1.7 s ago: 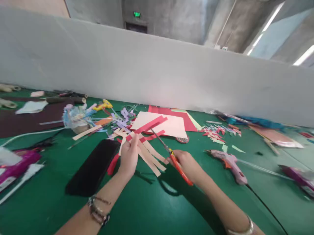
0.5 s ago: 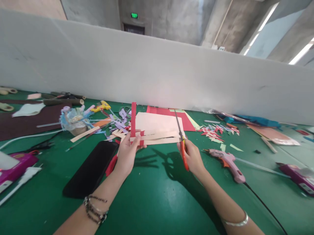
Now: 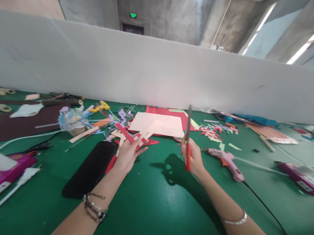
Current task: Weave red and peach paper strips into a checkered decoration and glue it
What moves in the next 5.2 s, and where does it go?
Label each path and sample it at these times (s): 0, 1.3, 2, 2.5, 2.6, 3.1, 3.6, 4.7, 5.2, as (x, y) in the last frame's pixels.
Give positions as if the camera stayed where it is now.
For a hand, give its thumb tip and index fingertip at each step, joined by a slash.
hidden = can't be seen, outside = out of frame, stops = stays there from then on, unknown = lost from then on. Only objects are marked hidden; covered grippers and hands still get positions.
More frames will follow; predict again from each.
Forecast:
scissors with orange and yellow handles: (187, 142) (168, 155) stops
left hand: (141, 137)/(140, 133) (138, 133)/(132, 124) (138, 134)/(129, 122) (138, 133)/(129, 121) (138, 133)/(129, 121) (141, 134)/(132, 121) (142, 134)/(136, 126) (142, 135)/(137, 129) (143, 135)/(139, 130)
right hand: (181, 144)/(180, 149) (163, 160)/(171, 160) (164, 161)/(171, 158) (164, 160)/(171, 157) (164, 160)/(172, 158) (165, 159)/(171, 156) (167, 158)/(173, 155) (165, 160)/(173, 158) (166, 160)/(173, 159)

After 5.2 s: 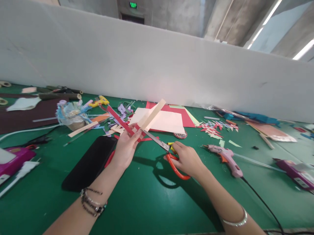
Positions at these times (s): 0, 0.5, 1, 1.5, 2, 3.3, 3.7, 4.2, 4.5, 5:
red and peach woven paper decoration: (135, 133) (136, 132) (136, 132) (132, 130) (129, 128) (131, 133) (132, 131) (147, 139) (157, 144) (162, 135)
scissors with orange and yellow handles: (169, 149) (169, 150) (169, 150) (172, 147) (180, 138) (175, 143) (169, 149) (169, 155) stops
left hand: (143, 130)/(138, 125) (142, 130)/(139, 124) (144, 130)/(140, 124) (139, 128)/(133, 124) (137, 129)/(132, 130) (142, 130)/(138, 130) (143, 131)/(138, 124) (154, 147)/(152, 128) (160, 153)/(162, 134) (155, 143)/(154, 145)
right hand: (166, 156)/(173, 155) (164, 156)/(173, 157) (162, 159)/(171, 156) (166, 152)/(176, 156) (176, 141)/(184, 149) (171, 145)/(181, 152) (170, 152)/(174, 153) (170, 151)/(168, 135) (165, 152)/(162, 153) (169, 146)/(169, 152)

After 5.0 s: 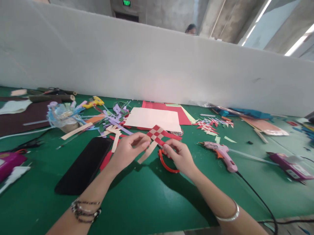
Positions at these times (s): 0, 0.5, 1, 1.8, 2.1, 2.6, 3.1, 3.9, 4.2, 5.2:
red and peach woven paper decoration: (156, 134) (152, 139) (148, 139) (150, 143) (158, 136) (172, 124) (170, 127) (148, 134) (158, 143) (158, 141)
left hand: (149, 142)/(148, 145) (154, 147)/(152, 148) (153, 146)/(148, 152) (157, 151)/(149, 158) (151, 145)/(145, 154) (144, 146)/(142, 151) (146, 137)/(148, 132) (147, 139)/(144, 147) (155, 149)/(156, 152) (154, 146)/(154, 149)
right hand: (163, 145)/(164, 151) (162, 146)/(162, 150) (160, 149)/(159, 155) (157, 156)/(165, 169) (162, 147)/(166, 162) (175, 136)/(173, 148) (168, 141)/(163, 149) (171, 144)/(167, 142) (162, 147)/(158, 150) (164, 145)/(165, 149)

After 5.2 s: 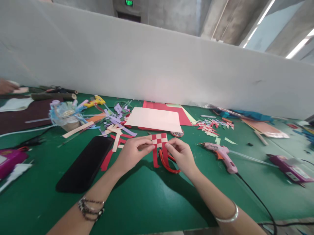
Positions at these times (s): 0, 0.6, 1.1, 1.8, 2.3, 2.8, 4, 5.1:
red and peach woven paper decoration: (159, 140) (163, 140) (178, 132) (174, 142) (183, 137) (193, 134) (179, 76) (154, 135)
left hand: (155, 146)/(155, 149) (152, 144)/(150, 146) (144, 134)/(147, 132) (149, 139)/(148, 127) (123, 124)/(124, 119) (140, 137)/(143, 133) (142, 132)/(142, 142) (151, 142)/(151, 145)
right hand: (165, 145)/(166, 149) (166, 145)/(163, 148) (180, 135)/(177, 141) (170, 139)/(166, 146) (180, 132)/(181, 145) (197, 128)/(194, 143) (176, 64)/(173, 79) (148, 135)/(150, 140)

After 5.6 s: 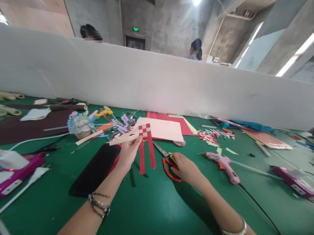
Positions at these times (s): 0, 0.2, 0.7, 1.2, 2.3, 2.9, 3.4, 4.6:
red and peach woven paper decoration: (144, 131) (144, 130) (139, 126) (138, 125) (140, 127) stops
scissors with orange and yellow handles: (168, 157) (169, 156) (176, 149) (169, 161) (169, 163) (170, 164) (170, 162) (165, 166)
left hand: (144, 136)/(145, 136) (143, 136)/(143, 135) (135, 133)/(138, 136) (136, 132)/(138, 133) (138, 134)/(139, 140) (138, 134)/(139, 139) (137, 133)/(136, 141) (139, 133)/(141, 133)
right hand: (175, 166)/(173, 161) (179, 166)/(176, 161) (173, 155)/(180, 159) (164, 168)/(173, 170) (164, 170)/(175, 172) (164, 172)/(177, 173) (165, 172)/(177, 172) (159, 179)/(173, 177)

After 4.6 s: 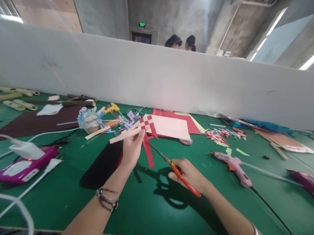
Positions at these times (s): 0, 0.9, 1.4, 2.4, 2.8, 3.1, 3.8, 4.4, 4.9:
left hand: (146, 130)/(147, 129) (146, 131)/(148, 133) (143, 130)/(145, 130) (145, 131)/(145, 130) (144, 130)/(145, 132) (141, 129)/(142, 133) (143, 130)/(144, 131) stops
right hand: (165, 176)/(179, 174) (165, 175)/(178, 174) (165, 175)/(178, 174) (166, 174)/(180, 175) (166, 171)/(180, 174) (166, 171)/(181, 173) (165, 175)/(179, 172) (167, 171)/(179, 172) (167, 169)/(180, 171)

